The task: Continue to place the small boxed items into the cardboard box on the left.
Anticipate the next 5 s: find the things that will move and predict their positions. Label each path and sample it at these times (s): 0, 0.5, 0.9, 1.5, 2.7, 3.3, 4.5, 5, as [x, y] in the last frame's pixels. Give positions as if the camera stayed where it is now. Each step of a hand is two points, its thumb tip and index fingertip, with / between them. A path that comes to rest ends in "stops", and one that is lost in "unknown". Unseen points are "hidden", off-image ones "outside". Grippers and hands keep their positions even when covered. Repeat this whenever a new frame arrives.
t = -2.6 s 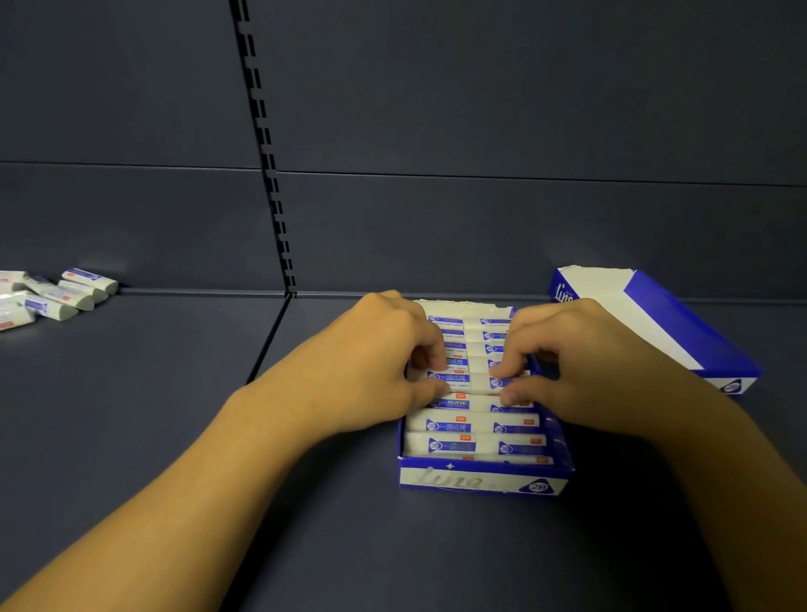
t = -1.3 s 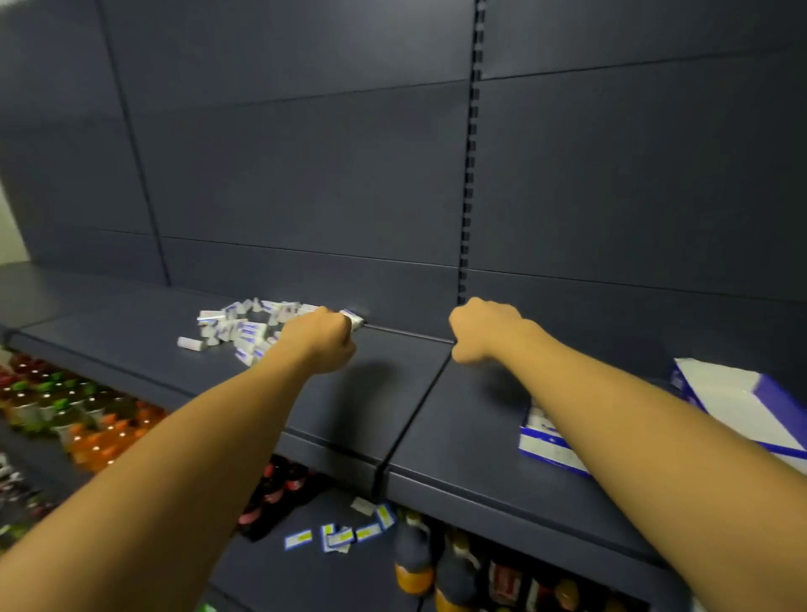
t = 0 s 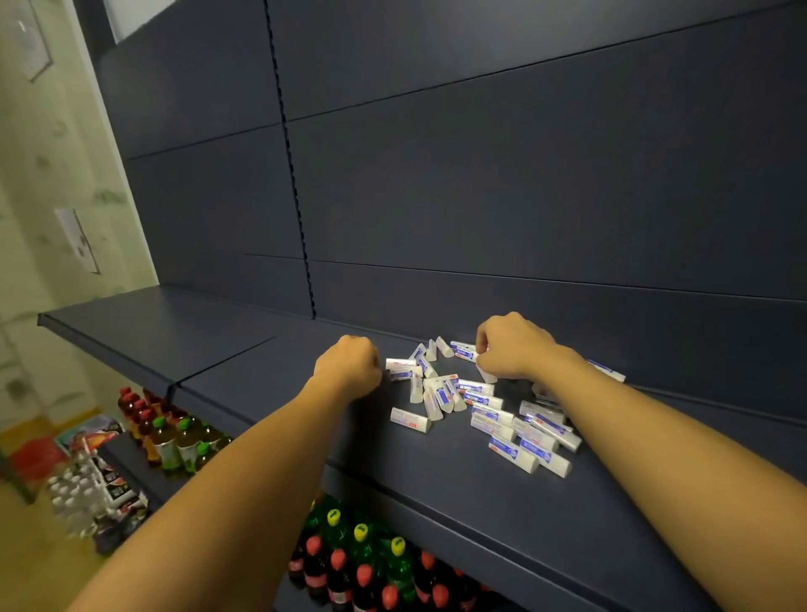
small white eraser with blue label: [400, 365] [403, 363] [384, 354] [376, 329] [751, 432] outside outside outside
small white eraser with blue label: hidden hidden [421, 355] [429, 327] outside outside outside outside
left hand: [367, 367]/[372, 373] [394, 363]/[393, 364] [375, 357]/[377, 354] [368, 333]/[368, 331] [721, 436]/[719, 437] outside outside outside
right hand: [486, 362]/[481, 358] [458, 347]/[453, 349] [423, 362]/[435, 365] [434, 336]/[440, 332] outside outside outside outside

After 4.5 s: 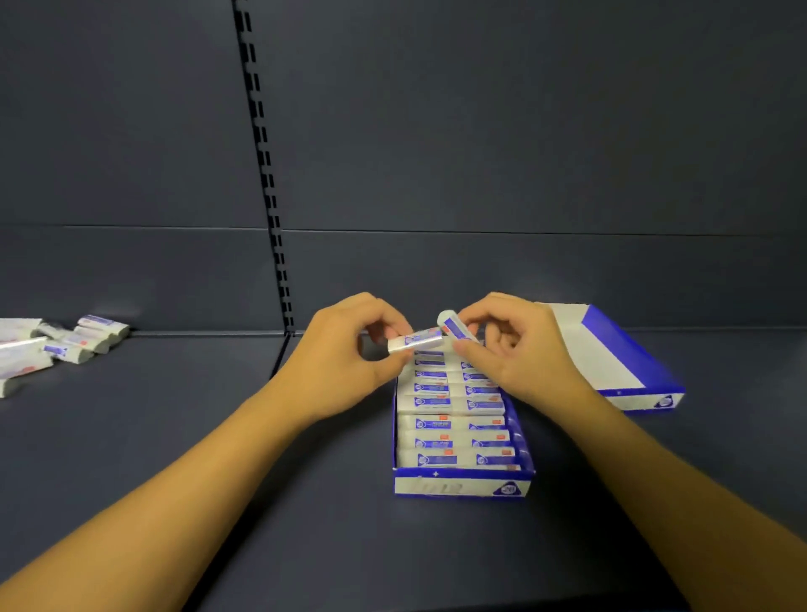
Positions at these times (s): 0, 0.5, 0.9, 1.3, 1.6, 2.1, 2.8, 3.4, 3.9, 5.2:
small white eraser with blue label: [416, 339] [433, 380] [425, 381] [432, 412] [431, 419] stops
small white eraser with blue label: [456, 328] [454, 347] [466, 337] [464, 338] [462, 341] [460, 344] [463, 350] [479, 371] [488, 391] [476, 420]
left hand: [406, 355]/[409, 339] [429, 398]/[422, 370] [430, 393]/[423, 374] [435, 423]/[430, 402] [437, 436]/[429, 409] [431, 429]/[422, 412] [427, 428]/[418, 413] [408, 385]/[413, 387] [409, 388]/[416, 390] [413, 390]/[420, 392]
right hand: [451, 340]/[456, 322] [448, 359]/[452, 338] [462, 348]/[467, 329] [462, 348]/[469, 329] [457, 352]/[465, 332] [454, 354]/[464, 333] [458, 361]/[457, 338] [470, 384]/[469, 362] [484, 409]/[482, 379] [466, 427]/[462, 410]

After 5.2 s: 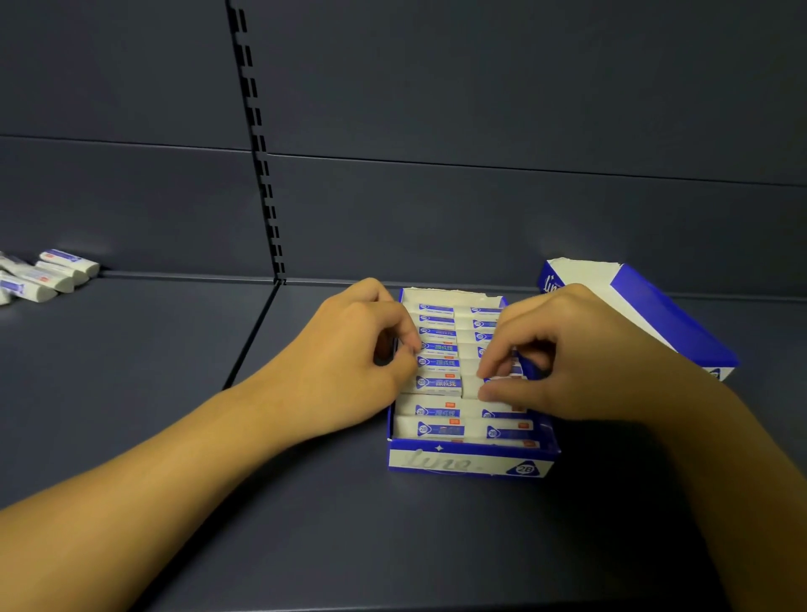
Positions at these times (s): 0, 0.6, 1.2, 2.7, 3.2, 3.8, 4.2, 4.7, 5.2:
left hand: [415, 349]/[423, 352] [419, 358]/[423, 356] [340, 292]/[352, 287] unknown
right hand: [476, 395]/[472, 374] [485, 402]/[473, 376] [503, 293]/[497, 281] outside outside outside outside outside outside

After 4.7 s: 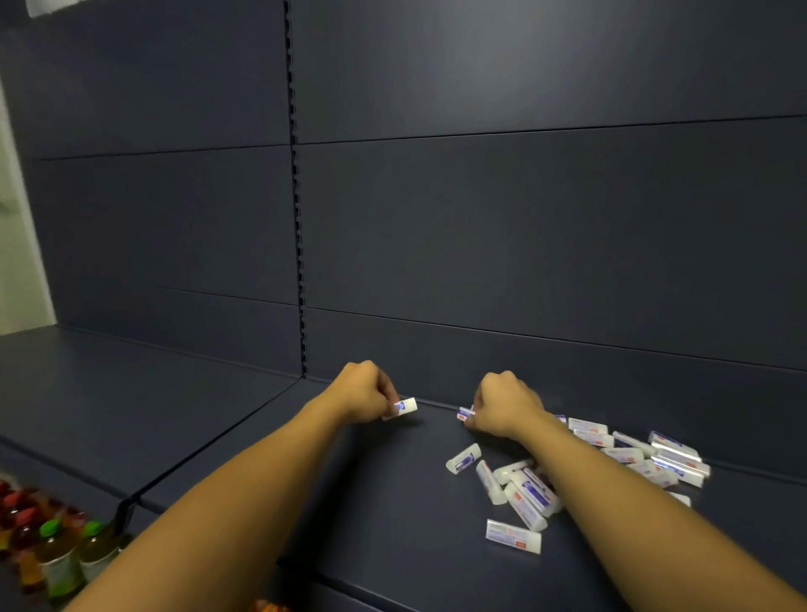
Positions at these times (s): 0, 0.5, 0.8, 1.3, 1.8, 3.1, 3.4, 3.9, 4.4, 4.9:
small white eraser with blue label: [401, 408] [569, 424] [747, 501] outside outside outside outside outside outside outside
small white eraser with blue label: [467, 414] [644, 440] outside outside outside outside outside outside outside outside
left hand: [392, 413]/[395, 410] [559, 436]/[552, 425] [717, 489]/[721, 486] outside outside/[785, 568] outside outside outside outside outside
right hand: [470, 420]/[482, 414] [642, 454]/[655, 449] outside outside outside outside outside outside outside outside

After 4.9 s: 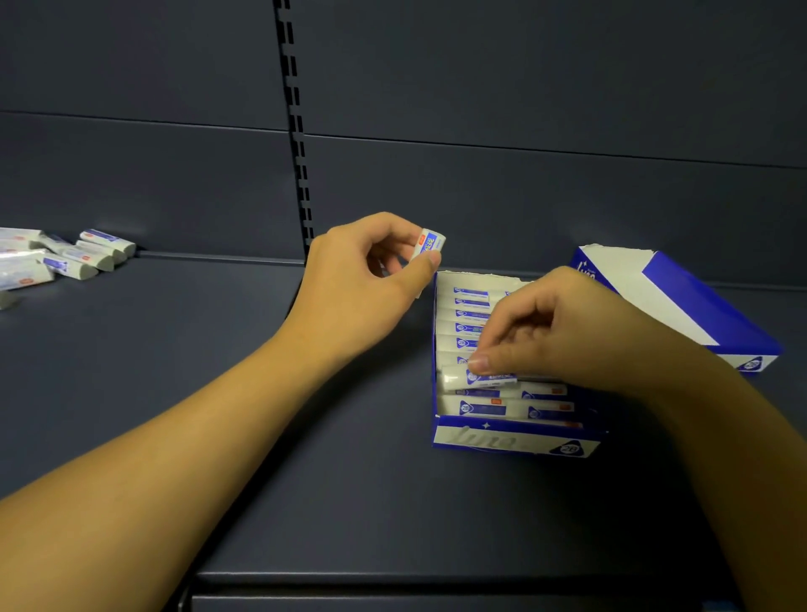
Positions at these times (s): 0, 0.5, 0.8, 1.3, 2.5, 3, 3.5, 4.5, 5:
small white eraser with blue label: [426, 255] [430, 255] [455, 274] [483, 306] [541, 372] [538, 385] [534, 386] [530, 388] hidden
left hand: [433, 251]/[431, 247] [437, 255]/[434, 249] [463, 282]/[469, 262] [494, 321]/[481, 272] [437, 292]/[450, 282] [478, 351]/[468, 293] [475, 348]/[465, 296] [209, 291]/[208, 277] outside
right hand: [470, 361]/[471, 354] [455, 370]/[480, 355] [468, 334]/[486, 325] [501, 314]/[490, 285] [544, 391]/[540, 360] [540, 405]/[551, 376] [545, 405]/[564, 397] [473, 279]/[459, 257] [123, 332]/[146, 303]

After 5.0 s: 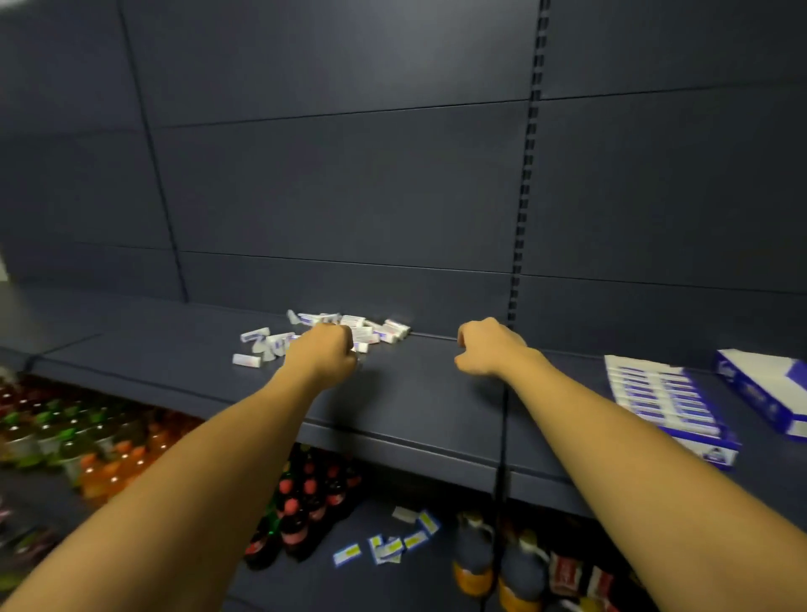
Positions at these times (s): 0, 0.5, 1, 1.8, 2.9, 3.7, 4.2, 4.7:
small white eraser with blue label: hidden hidden hidden [281, 323] [348, 316] [465, 370] [547, 380] [621, 373]
small white eraser with blue label: hidden hidden hidden [309, 326] [381, 318] [519, 389] [618, 381] [666, 354]
left hand: [346, 353]/[344, 351] [262, 344]/[263, 342] [256, 323]/[266, 324] [275, 317]/[278, 320] [344, 314]/[345, 316] [458, 364]/[463, 368] [542, 371]/[549, 376] [615, 365]/[628, 369]
right hand: [469, 360]/[467, 351] [356, 354]/[360, 348] [337, 322]/[327, 318] [305, 340]/[310, 337] [380, 327]/[379, 325] [518, 397]/[521, 394] [612, 390]/[620, 384] [660, 361]/[670, 355]

